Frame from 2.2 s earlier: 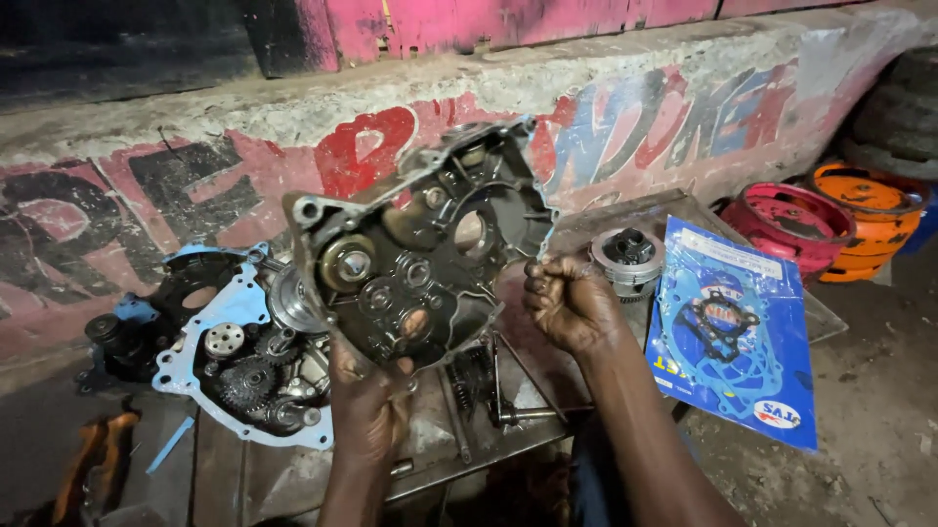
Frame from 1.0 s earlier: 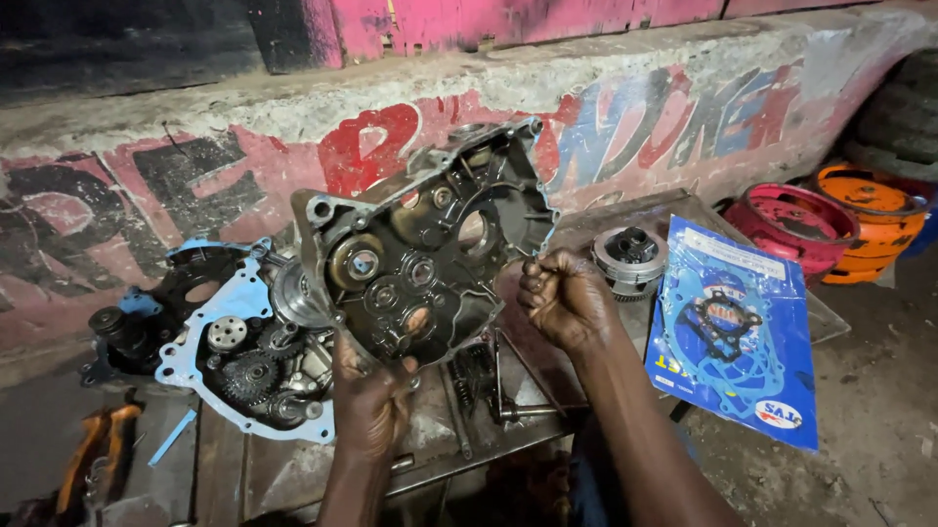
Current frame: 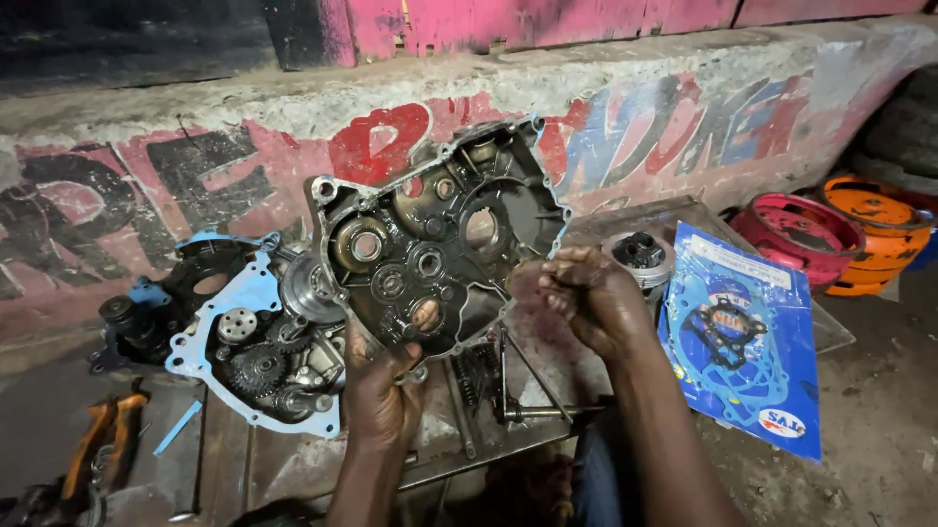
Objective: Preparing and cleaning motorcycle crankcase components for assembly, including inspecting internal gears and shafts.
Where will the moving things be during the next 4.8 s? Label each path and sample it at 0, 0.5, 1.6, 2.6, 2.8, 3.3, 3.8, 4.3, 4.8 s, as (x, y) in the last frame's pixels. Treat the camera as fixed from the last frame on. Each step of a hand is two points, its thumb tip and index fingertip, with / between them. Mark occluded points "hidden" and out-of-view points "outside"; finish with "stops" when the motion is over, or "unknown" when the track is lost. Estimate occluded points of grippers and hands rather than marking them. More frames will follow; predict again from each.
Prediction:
dark metal crankcase half with bearings: (437, 244) (447, 243) (442, 242) (445, 243) (449, 247) (431, 235) (431, 237) (424, 238) (417, 237)
left hand: (418, 350)/(368, 290) (434, 358)/(377, 284) (426, 357)/(375, 285) (423, 356)/(361, 291) (424, 357)/(379, 281) (413, 346)/(355, 272) (414, 347)/(349, 295) (409, 347)/(341, 298) (401, 344)/(338, 291)
right hand: (561, 280)/(562, 253) (555, 272)/(572, 273) (562, 268)/(568, 268) (553, 272)/(570, 274) (534, 282)/(546, 278) (584, 280)/(577, 220) (540, 251)/(551, 253) (541, 252)/(540, 266) (587, 261)/(572, 236)

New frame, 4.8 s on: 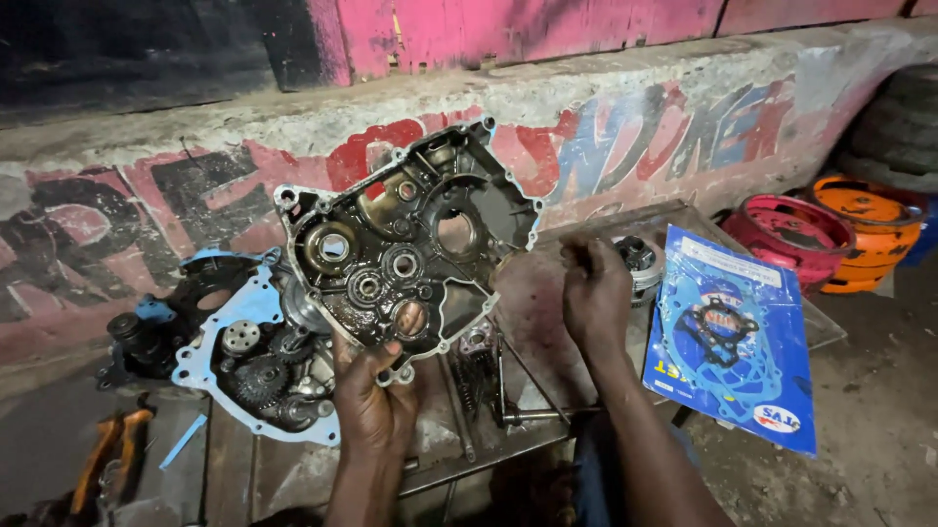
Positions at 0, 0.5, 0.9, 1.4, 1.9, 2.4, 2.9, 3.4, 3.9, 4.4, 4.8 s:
dark metal crankcase half with bearings: (412, 247) (427, 255) (435, 257) (429, 263) (431, 262) (437, 262) (431, 264) (438, 266) (438, 268) (435, 270) (424, 259)
left hand: (399, 351)/(338, 302) (399, 356)/(362, 290) (408, 360)/(363, 290) (397, 362)/(357, 292) (401, 364)/(361, 290) (402, 364)/(368, 292) (394, 363)/(366, 291) (401, 364)/(371, 302) (402, 368)/(364, 295) (396, 359)/(359, 303) (388, 347)/(365, 328)
right hand: (578, 265)/(563, 242) (559, 243)/(572, 202) (563, 272)/(558, 225) (571, 265)/(561, 234) (572, 257)/(560, 226) (576, 272)/(566, 233) (579, 273)/(561, 232) (571, 272)/(564, 233) (564, 273)/(561, 238) (567, 262)/(565, 238) (624, 223)/(617, 213)

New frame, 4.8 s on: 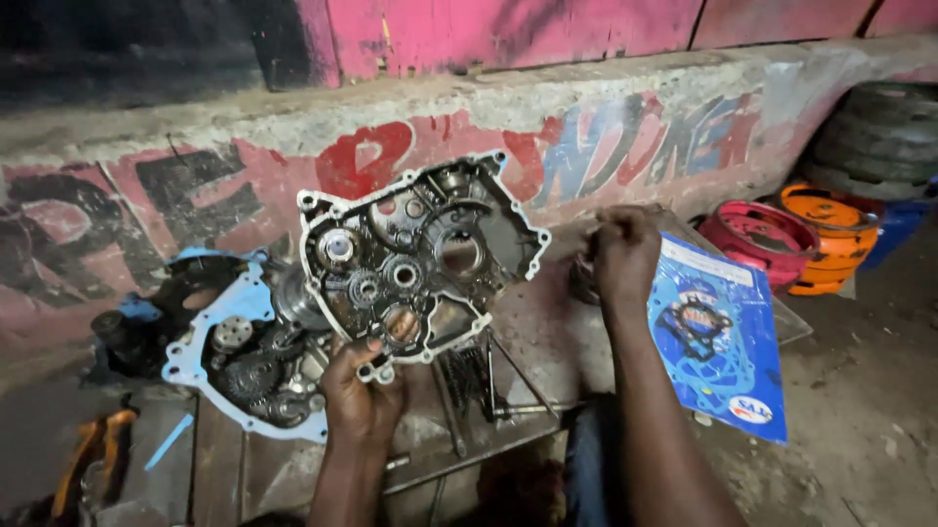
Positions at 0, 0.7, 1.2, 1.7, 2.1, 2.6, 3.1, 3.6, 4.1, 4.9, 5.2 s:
dark metal crankcase half with bearings: (418, 262) (428, 271) (436, 275) (433, 273) (432, 274) (424, 273) (415, 273) (414, 272) (416, 280) (422, 277) (433, 285)
left hand: (382, 348)/(359, 330) (396, 361)/(359, 295) (403, 360)/(372, 304) (397, 359)/(371, 305) (398, 356)/(371, 303) (392, 358)/(362, 297) (379, 361)/(355, 296) (377, 359)/(354, 296) (379, 361)/(347, 297) (387, 363)/(361, 301) (392, 368)/(369, 308)
right hand: (608, 229)/(602, 219) (534, 231)/(540, 229) (544, 256)/(556, 243) (539, 247)/(561, 245) (537, 242)/(552, 240) (540, 252)/(537, 238) (541, 254)/(545, 246) (535, 253)/(526, 238) (530, 257)/(525, 250) (536, 226)/(534, 212) (542, 221)/(532, 217)

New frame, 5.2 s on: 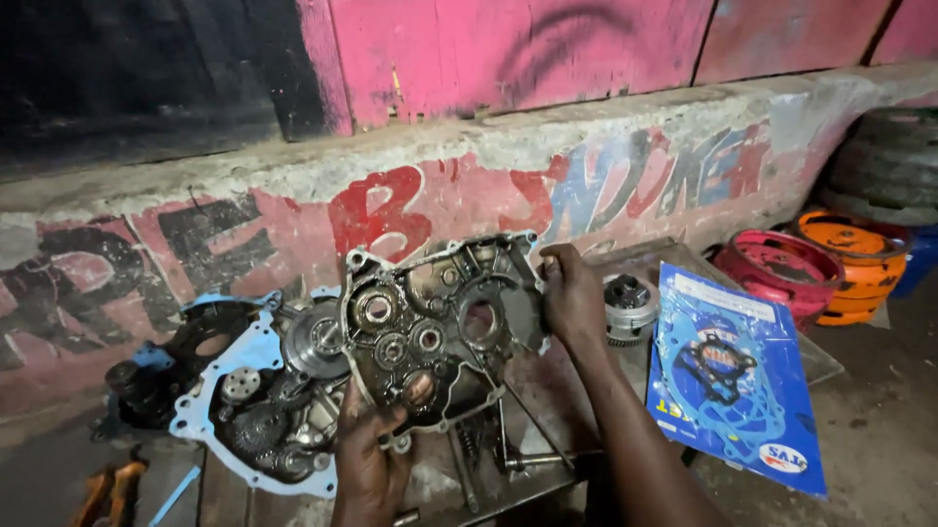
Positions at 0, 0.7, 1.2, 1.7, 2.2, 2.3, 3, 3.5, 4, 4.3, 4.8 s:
dark metal crankcase half with bearings: (443, 328) (451, 337) (456, 347) (465, 350) (468, 350) (467, 352) (461, 354) (459, 363) stops
left hand: (402, 417)/(378, 353) (403, 420)/(382, 356) (413, 431)/(393, 359) (417, 434)/(400, 352) (422, 438)/(397, 366) (422, 440)/(399, 367) (416, 440)/(392, 362) (419, 454)/(404, 379) (403, 444)/(393, 379) (412, 447)/(397, 376) (397, 449)/(385, 370)
right hand: (552, 260)/(542, 255) (556, 262)/(555, 246) (560, 274)/(555, 254) (589, 263)/(577, 267) (578, 279)/(582, 272) (582, 280)/(578, 271) (571, 279)/(573, 275) (578, 285)/(572, 290) (563, 281)/(561, 270) (567, 288)/(565, 272) (571, 280)/(562, 272)

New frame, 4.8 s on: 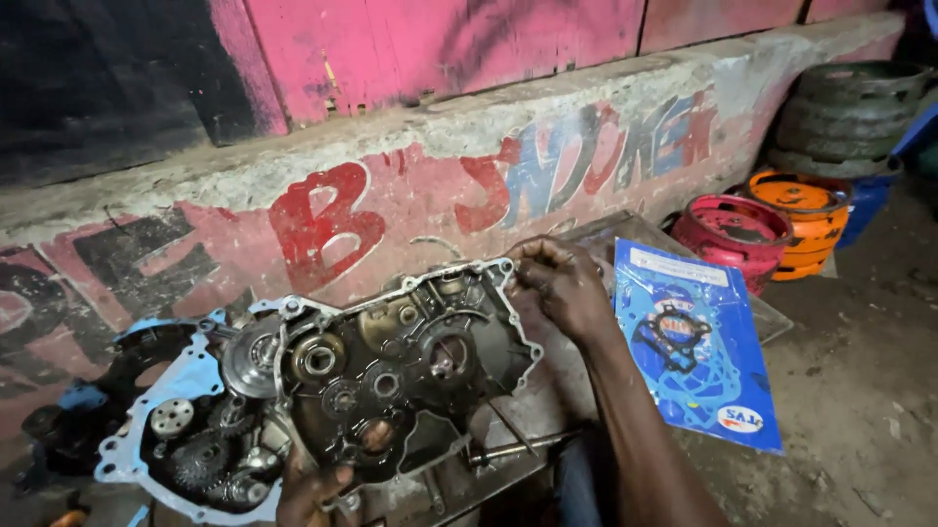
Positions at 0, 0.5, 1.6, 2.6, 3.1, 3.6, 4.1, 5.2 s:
dark metal crankcase half with bearings: (402, 369) (413, 381) (420, 382) (418, 376) (406, 369) (398, 360) stops
left hand: (346, 469)/(331, 386) (360, 475)/(357, 399) (377, 480)/(359, 408) (374, 472)/(355, 401) (354, 466)/(333, 396) (367, 465)/(355, 466) (365, 471)/(344, 459) (354, 449)/(321, 393)
right hand: (518, 270)/(509, 263) (523, 254)/(513, 260) (527, 270)/(519, 273) (521, 267)/(520, 269) (541, 220)/(528, 217) (506, 226)/(502, 231) (504, 245)/(496, 238) (502, 244)/(505, 254)

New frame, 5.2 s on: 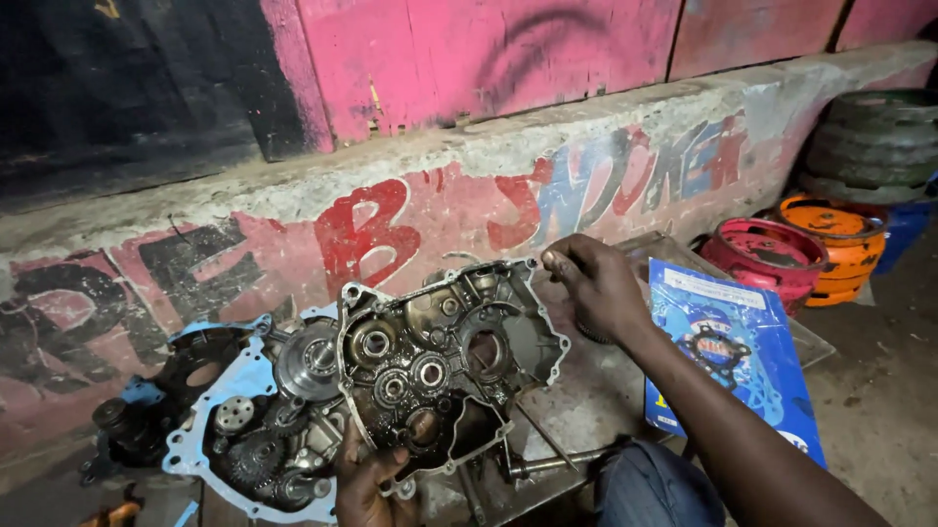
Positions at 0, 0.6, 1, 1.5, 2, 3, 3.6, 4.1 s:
dark metal crankcase half with bearings: (444, 363) (443, 360) (449, 357) (452, 360) (454, 343) (460, 325) (455, 361) (472, 353)
left hand: (401, 448)/(366, 392) (397, 449)/(361, 388) (414, 460)/(390, 432) (403, 457)/(391, 386) (411, 426)/(375, 389) (391, 398)/(378, 382) (422, 422)/(384, 383) (412, 413)/(390, 382)
right hand: (547, 256)/(548, 266) (578, 258)/(579, 262) (588, 265)/(561, 258) (579, 285)/(548, 263) (590, 298)/(615, 302) outside/(409, 473) (437, 296)/(442, 232) (543, 331)/(532, 328)

